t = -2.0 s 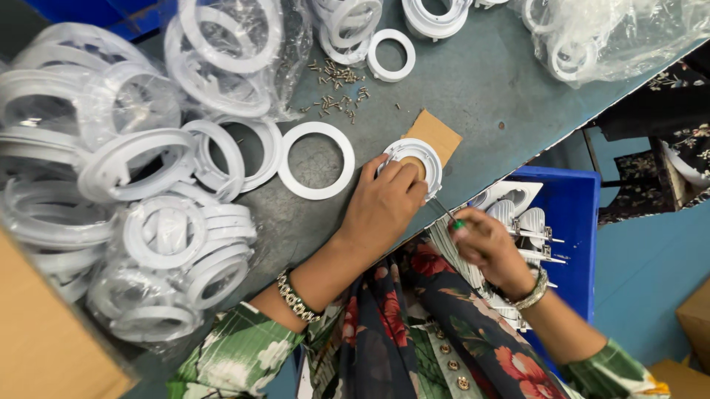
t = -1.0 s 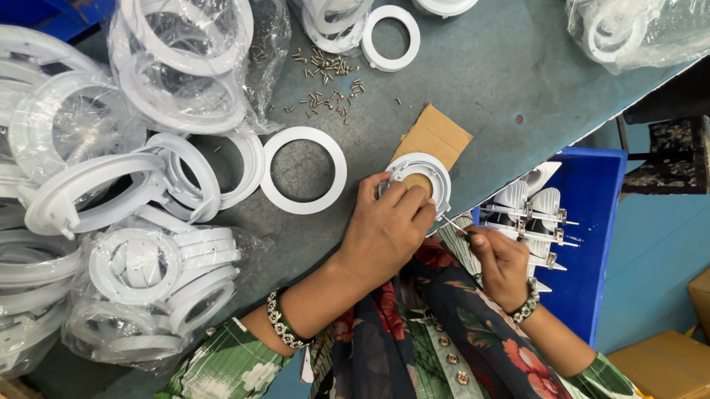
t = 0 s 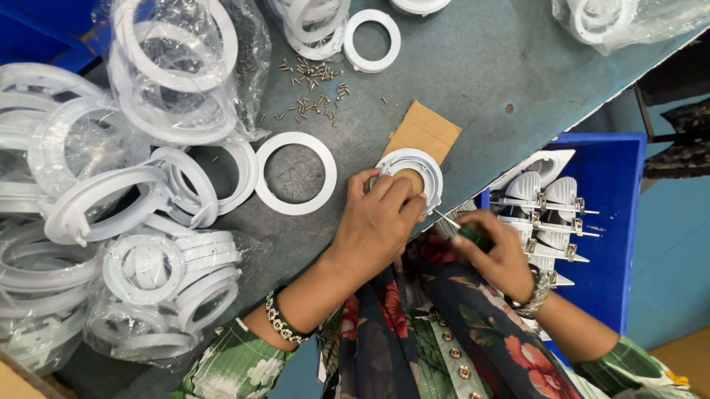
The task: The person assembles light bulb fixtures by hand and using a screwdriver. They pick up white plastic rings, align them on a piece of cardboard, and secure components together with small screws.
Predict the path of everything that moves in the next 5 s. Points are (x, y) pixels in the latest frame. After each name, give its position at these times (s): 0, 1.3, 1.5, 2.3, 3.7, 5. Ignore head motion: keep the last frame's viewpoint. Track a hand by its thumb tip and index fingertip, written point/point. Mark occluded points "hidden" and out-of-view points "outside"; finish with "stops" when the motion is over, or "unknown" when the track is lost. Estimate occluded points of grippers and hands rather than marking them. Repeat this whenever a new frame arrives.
green-handled screwdriver: (464, 229) (459, 232) (456, 236) (454, 233) (460, 231) (447, 232)
right hand: (468, 233)/(462, 221) (470, 222)/(455, 243) (468, 219)/(455, 247) (461, 225)/(449, 240) (460, 239)/(463, 224) (452, 217)/(446, 238)

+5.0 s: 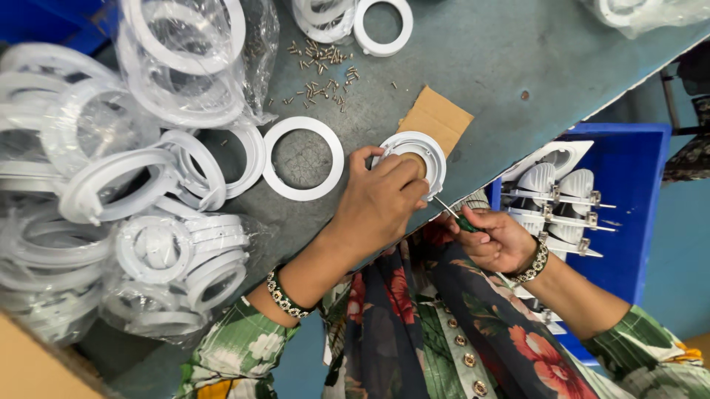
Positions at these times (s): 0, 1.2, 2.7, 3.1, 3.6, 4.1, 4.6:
white plastic ring fixture: (412, 165) (434, 175) (420, 178) (415, 181) stops
green-handled screwdriver: (460, 221) (487, 219) (469, 216) (458, 217) (469, 222) (465, 224) (465, 230)
left hand: (427, 205)/(424, 192) (422, 191)/(429, 167) (458, 147)/(437, 137) (451, 149)/(437, 143) (450, 153)/(440, 142) (448, 150)/(435, 142) (449, 156)/(437, 148)
right hand: (467, 206)/(459, 227) (493, 226)/(473, 222) (460, 220)/(480, 208) (465, 214)/(461, 218) (472, 224)/(481, 216) (489, 212)/(464, 220) (472, 231)/(461, 233)

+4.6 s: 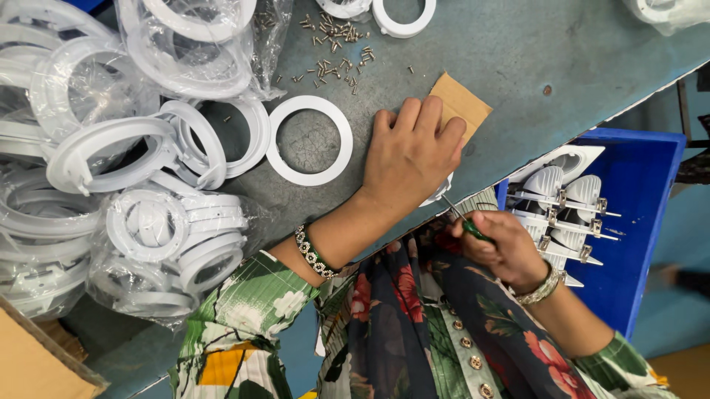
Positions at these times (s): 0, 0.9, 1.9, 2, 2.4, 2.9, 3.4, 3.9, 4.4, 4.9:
right hand: (473, 224)/(461, 226) (475, 212)/(462, 231) (479, 219)/(485, 206) (475, 221)/(482, 208) (476, 225)/(462, 224) (469, 224)/(468, 215) (471, 225)/(478, 212) (479, 216)/(461, 234) (465, 221)/(470, 211) (478, 210)/(463, 229)

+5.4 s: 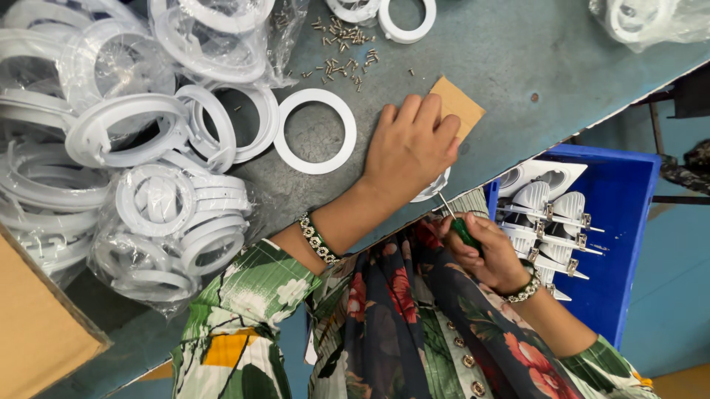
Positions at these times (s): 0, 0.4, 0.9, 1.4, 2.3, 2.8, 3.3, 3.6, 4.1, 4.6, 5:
white plastic ring fixture: (417, 170) (417, 171) (413, 165) (430, 119) (474, 143) (471, 147) (465, 135) (445, 145) (444, 155) (434, 155) (432, 157)
green-handled screwdriver: (456, 223) (502, 216) hidden hidden (529, 156) (525, 159) (472, 187) (523, 196) (508, 204) (467, 207) (465, 204)
left hand: (454, 143)/(444, 133) (460, 161)/(447, 129) (418, 211)/(435, 164) (435, 137)/(425, 109) (458, 148)/(468, 122) (452, 152)/(461, 128) (427, 89)/(427, 59) (457, 130)/(448, 89) (459, 177)/(482, 136) (473, 144)/(463, 127) (470, 145)/(458, 131)
right hand: (471, 216)/(450, 233) (500, 219)/(491, 219) outside outside (502, 143)/(484, 137) (499, 146)/(478, 141) (460, 171)/(469, 150) (481, 191)/(502, 159) (498, 215)/(490, 187) (460, 213)/(470, 195) (458, 209)/(468, 196)

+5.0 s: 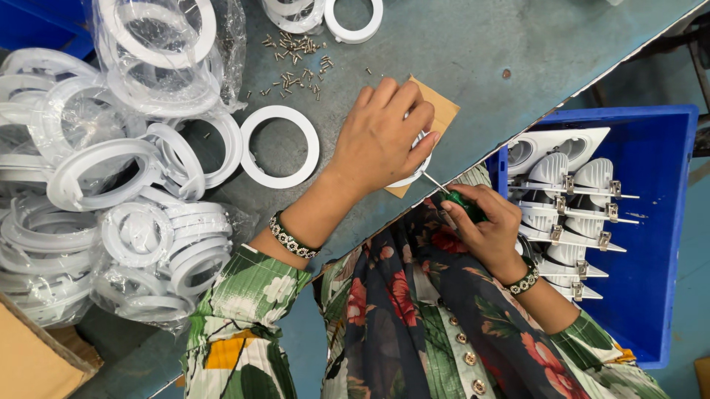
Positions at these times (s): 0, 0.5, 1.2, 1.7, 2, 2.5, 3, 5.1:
white plastic ring fixture: (399, 155) (398, 155) (399, 163) (398, 164) (398, 166) (398, 165) (396, 162) (407, 135)
green-handled screwdriver: (451, 196) (452, 196) (459, 198) (458, 207) (454, 209) (452, 200) (467, 198) hidden
left hand: (436, 138)/(420, 126) (434, 138)/(418, 128) (436, 137)/(419, 131) (433, 136)/(416, 133) (431, 137)/(416, 133) (431, 136)/(416, 129) (429, 134)/(413, 131) (427, 128)/(427, 91)
right hand: (444, 202)/(453, 187) (444, 201)/(455, 186) (452, 202)/(463, 188) (464, 207)/(454, 213) (462, 196)/(450, 219) (452, 209)/(452, 195) (468, 206)/(463, 207) outside

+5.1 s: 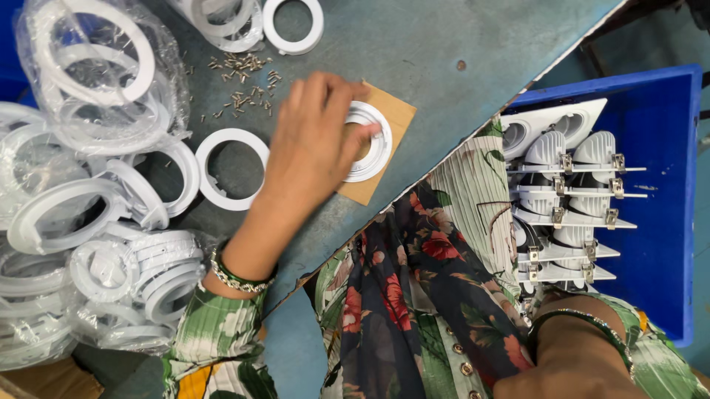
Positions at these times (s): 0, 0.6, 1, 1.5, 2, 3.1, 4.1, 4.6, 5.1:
white plastic ring fixture: (353, 142) (345, 173) (345, 162) (345, 162) (352, 170) (349, 169) (353, 120) (353, 122) outside
green-handled screwdriver: hidden (420, 208) (414, 204) (413, 205) (422, 206) (496, 194) (419, 108) (417, 110) outside
left hand: (373, 132)/(366, 94) (385, 160)/(369, 141) (382, 140)/(363, 129) (383, 141)/(362, 128) (388, 146)/(364, 135) (375, 227)/(362, 186) (317, 126)/(334, 104) (326, 137)/(332, 106) (319, 189)/(320, 155)
right hand: outside (421, 218)/(421, 196) (414, 213)/(415, 193) (411, 213)/(415, 193) (418, 211)/(423, 195) (469, 190)/(475, 198) (379, 107)/(370, 102) (381, 112)/(374, 110) outside

